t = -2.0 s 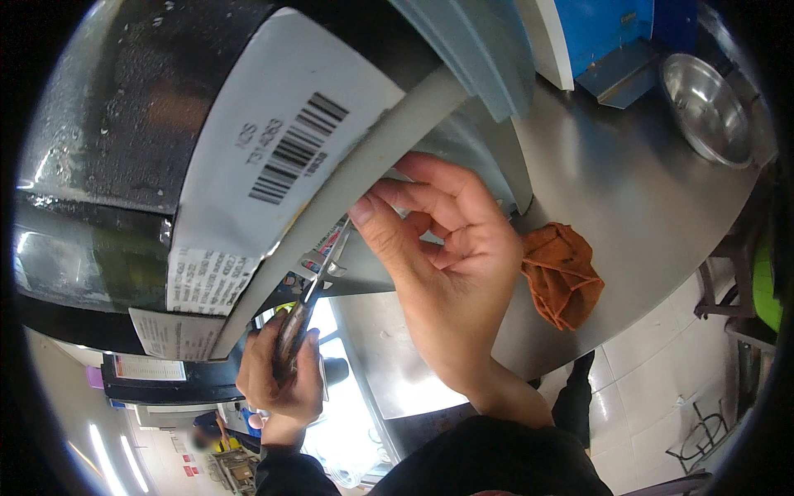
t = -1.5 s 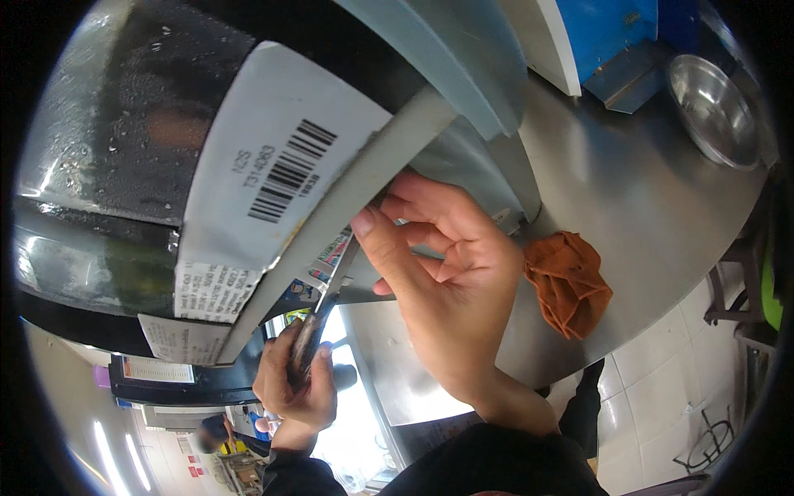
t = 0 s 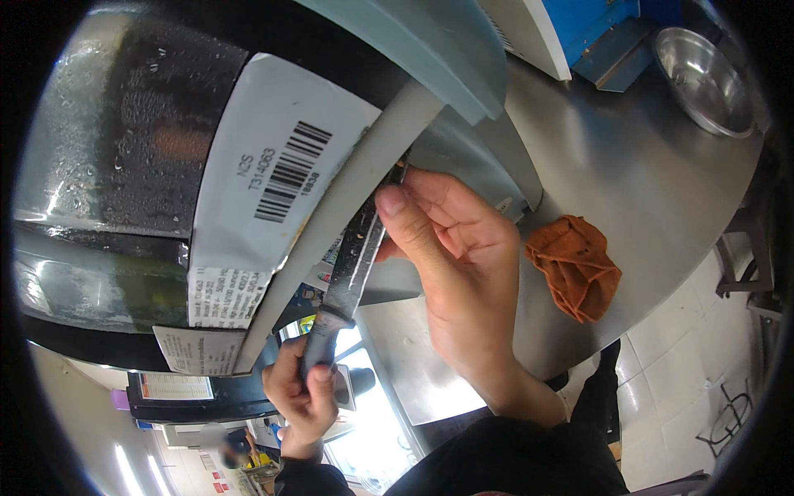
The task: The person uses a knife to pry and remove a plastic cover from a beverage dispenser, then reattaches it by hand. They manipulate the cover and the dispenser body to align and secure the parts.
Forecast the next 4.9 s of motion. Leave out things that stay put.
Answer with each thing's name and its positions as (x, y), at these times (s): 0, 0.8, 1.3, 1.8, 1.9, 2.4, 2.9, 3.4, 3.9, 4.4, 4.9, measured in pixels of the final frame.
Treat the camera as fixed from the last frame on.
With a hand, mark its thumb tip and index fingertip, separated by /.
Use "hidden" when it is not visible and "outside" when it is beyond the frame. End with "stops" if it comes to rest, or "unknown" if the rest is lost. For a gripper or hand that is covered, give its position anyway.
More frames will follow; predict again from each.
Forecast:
black-handled knife: (345, 288) (343, 285) (333, 288) (337, 291) (336, 291) (338, 301) (331, 296) (403, 305) (422, 313) (418, 338) (413, 359)
left hand: (328, 365)/(314, 343) (300, 347)/(341, 338) (279, 332)/(326, 353) (299, 356)/(326, 353) (303, 359)/(325, 353) (326, 377)/(306, 359) (334, 363)/(295, 344) (395, 370)/(398, 364) (418, 379)/(422, 377) (423, 392)/(432, 391) (423, 398)/(432, 398)
right hand: (393, 198)/(376, 174) (408, 181)/(375, 175) (402, 179)/(362, 183) (408, 186)/(377, 178) (398, 194)/(377, 178) (404, 182)/(371, 185) (411, 181)/(368, 163) (475, 158)/(512, 100) (444, 142)/(484, 56) (445, 117)/(475, 10) unknown

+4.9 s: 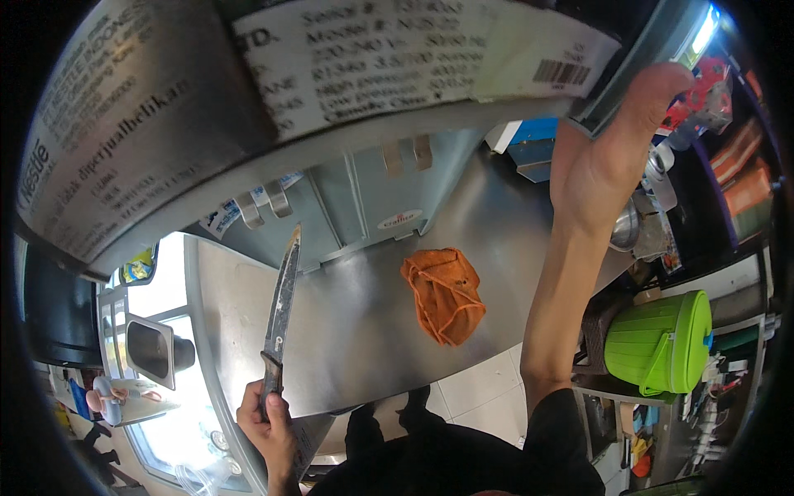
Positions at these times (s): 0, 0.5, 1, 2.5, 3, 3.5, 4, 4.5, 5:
black-handled knife: (275, 337) (451, 324) (501, 249) (490, 235) stops
orange cloth: (443, 295) (443, 295) (443, 295) (443, 295) (432, 291) (337, 261) (470, 222) (450, 190) (423, 298)
left hand: (275, 389)/(279, 391) (418, 355)/(417, 350) (504, 277)/(494, 277) (685, 330)/(676, 322) (318, 421)/(334, 418) (263, 435)/(284, 436) (248, 427)/(268, 432) (255, 394)/(275, 401) (287, 427)/(315, 431)
right hand: (684, 94)/(642, 27) (611, 289)/(597, 267) (607, 289)/(606, 286) (584, 191)/(588, 182) (435, 288)/(435, 260) (329, 259)/(349, 241) (461, 230)/(486, 216) (452, 180)/(464, 177) (422, 286)/(432, 261)

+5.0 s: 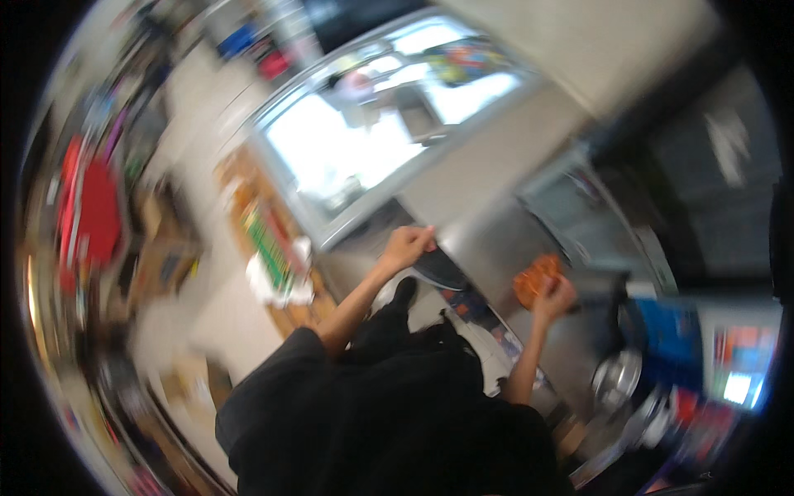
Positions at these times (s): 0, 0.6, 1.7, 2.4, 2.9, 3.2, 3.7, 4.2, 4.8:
gray Nestea side cover: hidden (321, 487) outside (229, 495) (169, 261) (256, 56) outside outside (676, 7)
left hand: (429, 231)/(426, 250) (350, 352)/(353, 361) (381, 493)/(387, 494) outside (134, 432)/(126, 395) (120, 301)/(134, 252) (415, 5)/outside (513, 126)/(516, 144) (536, 135)/(548, 147)
right hand: (546, 276)/(560, 276) (435, 284)/(439, 281) (338, 449)/(333, 433) (263, 443)/(275, 433) (476, 214)/(474, 227) (512, 111)/(511, 117) unknown

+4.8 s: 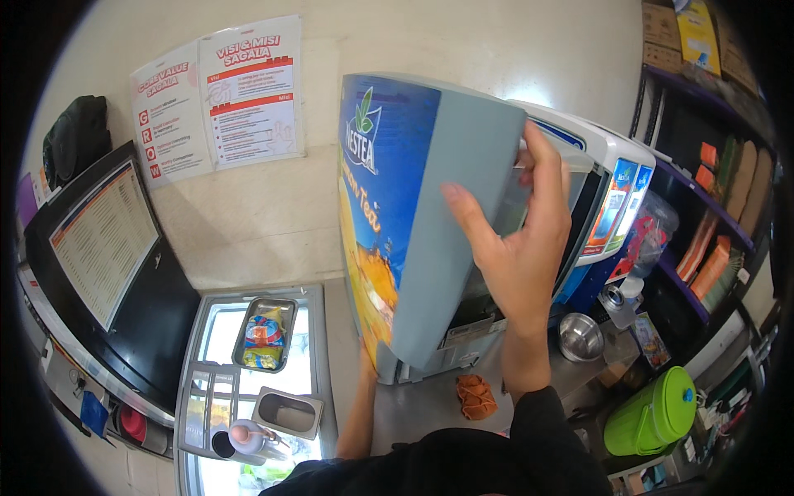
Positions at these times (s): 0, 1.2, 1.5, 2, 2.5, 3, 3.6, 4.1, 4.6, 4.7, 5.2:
gray Nestea side cover: (403, 229) (401, 240) (404, 244) (401, 228) (407, 239) (389, 264) (225, 314) (217, 325) (320, 231) (359, 220) (352, 242)
gray twin-tank beverage dispenser: (496, 291) (496, 291) (496, 291) (496, 291) (496, 291) (496, 291) (496, 291) (481, 236) (509, 241) (526, 231) (506, 267)
left hand: (361, 335)/(374, 330) (375, 339)/(389, 338) (376, 337)/(390, 336) (368, 331)/(382, 329) (375, 338)/(388, 337) (374, 318)/(383, 317) (350, 228)/(346, 231) (333, 239)/(331, 239) (288, 266)/(291, 261) (275, 274)/(279, 268) (261, 329)/(250, 323)
right hand: (456, 198)/(521, 127) (439, 183)/(445, 132) (437, 182)/(444, 132) (442, 151)/(449, 103) (450, 180)/(456, 133) (468, 174)/(478, 122) (511, 330)/(532, 327) (508, 315)/(530, 322) (532, 292)/(532, 291) (524, 284)/(521, 280) (480, 235)/(467, 234)

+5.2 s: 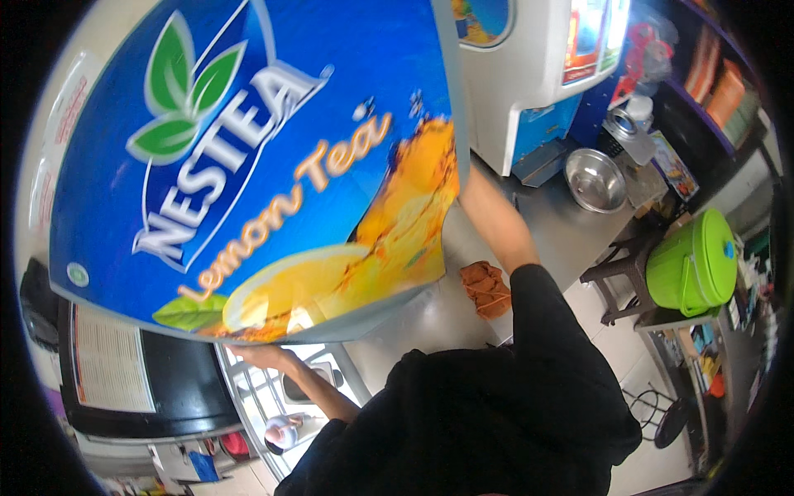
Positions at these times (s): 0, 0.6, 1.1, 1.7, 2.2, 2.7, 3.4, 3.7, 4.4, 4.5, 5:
gray Nestea side cover: (267, 186) (275, 214) (279, 180) (251, 244) (303, 278) (325, 276) (337, 244) (321, 264) (334, 273) stops
gray twin-tank beverage dispenser: (452, 136) (415, 102) (395, 85) (395, 85) hidden hidden hidden hidden hidden hidden hidden
small dark screw: hidden hidden hidden hidden hidden hidden (594, 167) (469, 252) (418, 269) stops
left hand: (229, 340)/(224, 335) (331, 326)/(296, 322) (325, 326)/(287, 338) (354, 331)/(326, 339) (401, 304)/(361, 309) (400, 295)/(363, 304) (393, 293)/(359, 307) (396, 298)/(356, 309) unknown
right hand: (410, 96)/(398, 100) (440, 181)/(422, 180) (488, 195)/(486, 195) (591, 185)/(592, 183) (591, 174)/(590, 169) (592, 167)/(591, 163) (590, 167)/(591, 164) (474, 250)/(474, 246) (420, 271)/(422, 269) stops

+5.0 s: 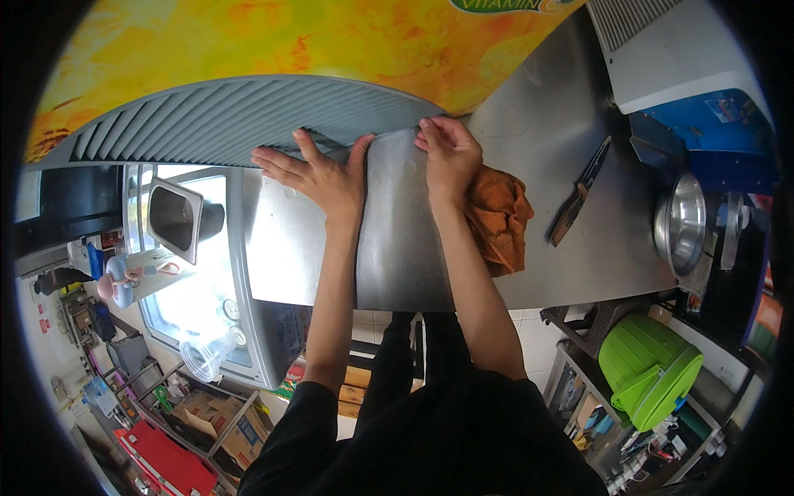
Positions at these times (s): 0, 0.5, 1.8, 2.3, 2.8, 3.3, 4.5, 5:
right hand: (426, 121)/(429, 121) (424, 124)/(426, 121) (421, 127)/(424, 125) (431, 125)/(433, 124) (446, 135)/(451, 130) (429, 132)/(434, 130) (422, 125)/(426, 128) (425, 125)/(430, 126)

